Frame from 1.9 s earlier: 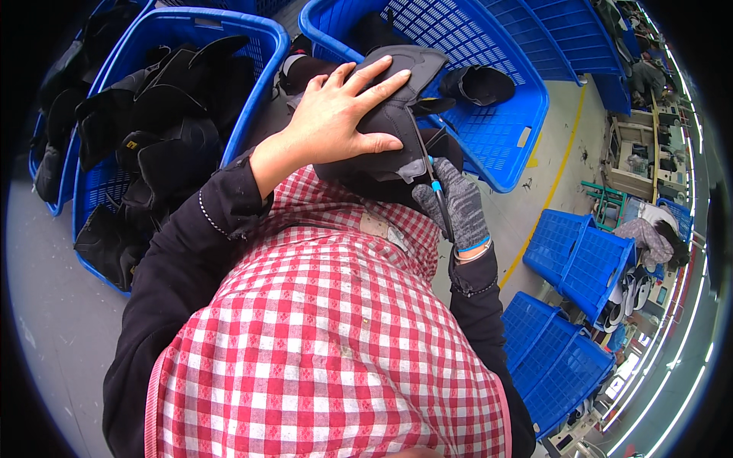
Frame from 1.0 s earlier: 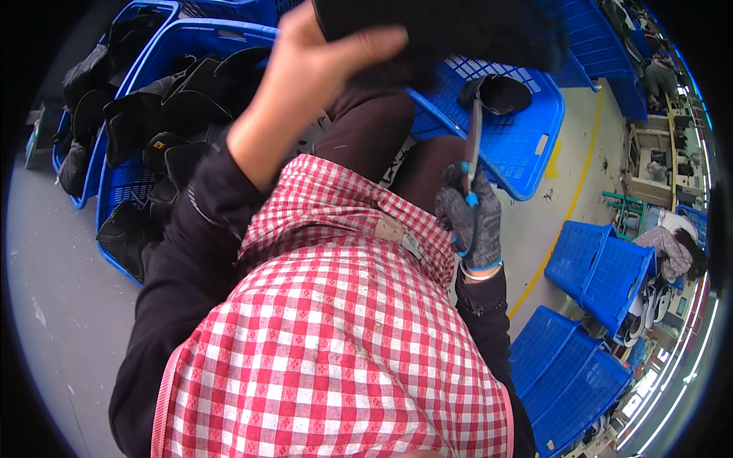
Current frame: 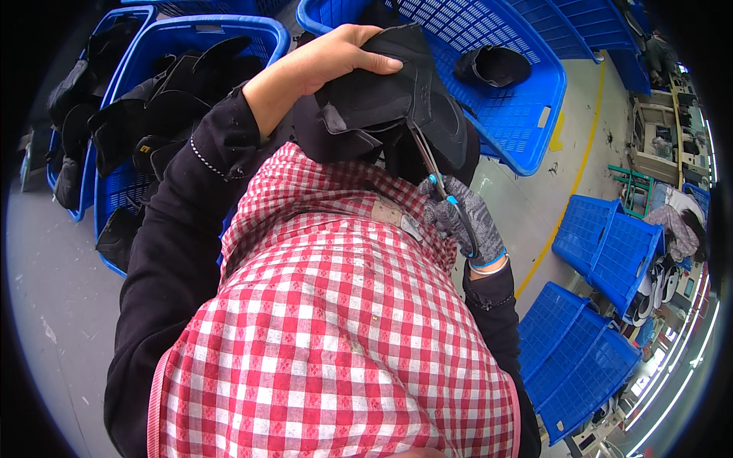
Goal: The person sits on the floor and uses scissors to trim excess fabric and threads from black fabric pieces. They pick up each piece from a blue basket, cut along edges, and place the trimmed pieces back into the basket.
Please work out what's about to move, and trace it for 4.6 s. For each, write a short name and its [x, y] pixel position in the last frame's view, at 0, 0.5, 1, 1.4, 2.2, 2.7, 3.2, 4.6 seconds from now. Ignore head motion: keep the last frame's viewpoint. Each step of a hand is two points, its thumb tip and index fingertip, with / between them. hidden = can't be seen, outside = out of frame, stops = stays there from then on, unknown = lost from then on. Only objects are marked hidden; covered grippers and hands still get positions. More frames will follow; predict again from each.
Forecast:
black fabric shoe upper: [395, 94] [395, 93] [386, 90] [377, 92] [378, 92] [375, 94] [435, 84] [465, 121]
blue-handled scissors: [435, 177] [437, 180] [423, 174] [413, 176] [454, 145] [450, 150] [513, 89] [493, 188]
left hand: [404, 72]/[394, 47] [403, 72]/[395, 48] [395, 69]/[388, 44] [378, 69]/[379, 45] [374, 152]/[375, 134] [371, 132]/[365, 150] [379, 90]/outside [406, 160]/[422, 153]
right hand: [433, 201]/[424, 183] [435, 201]/[423, 184] [418, 199]/[411, 187] [405, 203]/[405, 186] [438, 143]/[433, 122] [415, 162]/[418, 143] [477, 156]/[492, 79] [461, 191]/[483, 166]

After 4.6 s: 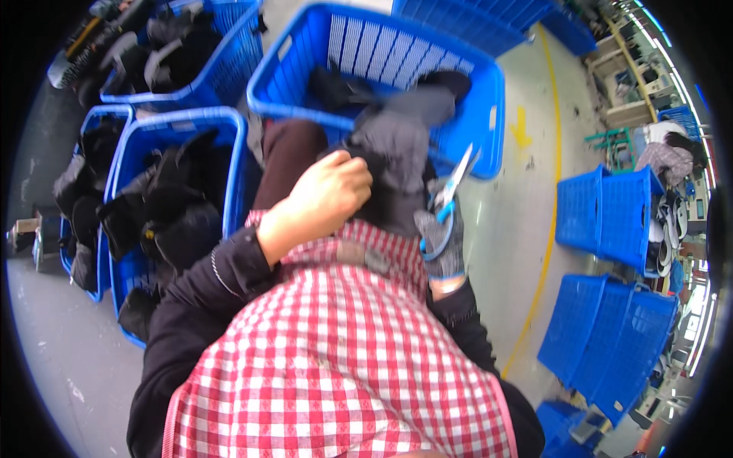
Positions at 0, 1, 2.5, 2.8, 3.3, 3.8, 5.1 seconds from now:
black fabric shoe upper: [392, 155] [366, 172] [361, 171] [340, 212] [352, 234] [349, 226] [350, 236]
blue-handled scissors: [444, 204] [429, 204] [486, 144] [414, 109] [381, 166] [386, 158] [354, 174]
left hand: [352, 205]/[364, 195] [371, 201]/[372, 194] [308, 181]/[303, 157] [304, 156]/[315, 136] [327, 195]/[328, 188] [323, 195]/[333, 175] [382, 159]/[396, 152]
right hand: [414, 217]/[429, 188] [447, 214]/[434, 196] [473, 151]/[476, 126] [401, 136]/[397, 117] [362, 195]/[362, 173] [372, 180]/[368, 167] [363, 191]/[378, 134]

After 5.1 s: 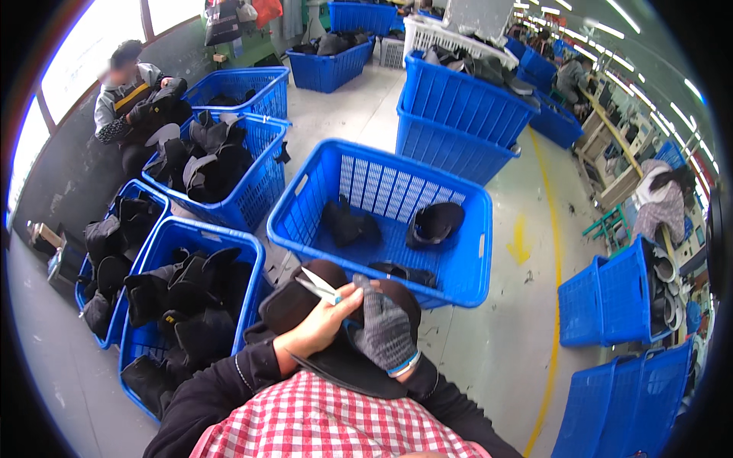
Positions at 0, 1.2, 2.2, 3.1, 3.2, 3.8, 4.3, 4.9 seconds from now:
black fabric shoe upper: [334, 349] [322, 331] hidden [326, 334] [327, 334] [326, 334] [328, 335] [335, 338]
blue-handled scissors: [340, 303] [329, 301] hidden [328, 300] [329, 301] [328, 301] [329, 302] [356, 312]
left hand: [361, 294]/[376, 287] [345, 291]/[364, 291] unknown
right hand: [347, 317]/[357, 275] [393, 328]/[398, 321] [396, 341]/[400, 335] [390, 341]/[394, 336] [390, 341]/[394, 335] [394, 337]/[398, 332] [397, 348]/[402, 343] [450, 358]/[451, 348]

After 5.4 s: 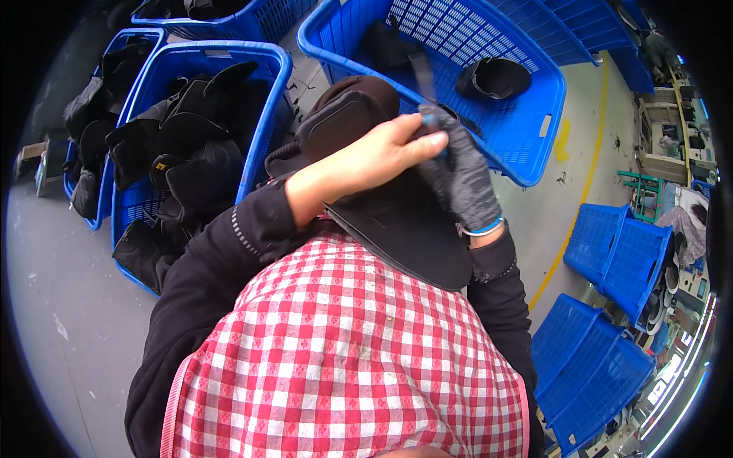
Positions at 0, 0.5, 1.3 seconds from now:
black fabric shoe upper: [378, 200] [386, 186] [395, 192]
blue-handled scissors: [429, 114] [424, 136] [458, 160]
left hand: [438, 141]/[439, 127] [353, 125]/[360, 114] [399, 154]/[413, 140]
right hand: [425, 150]/[432, 113] [408, 159]/[421, 124] [444, 166]/[444, 155]

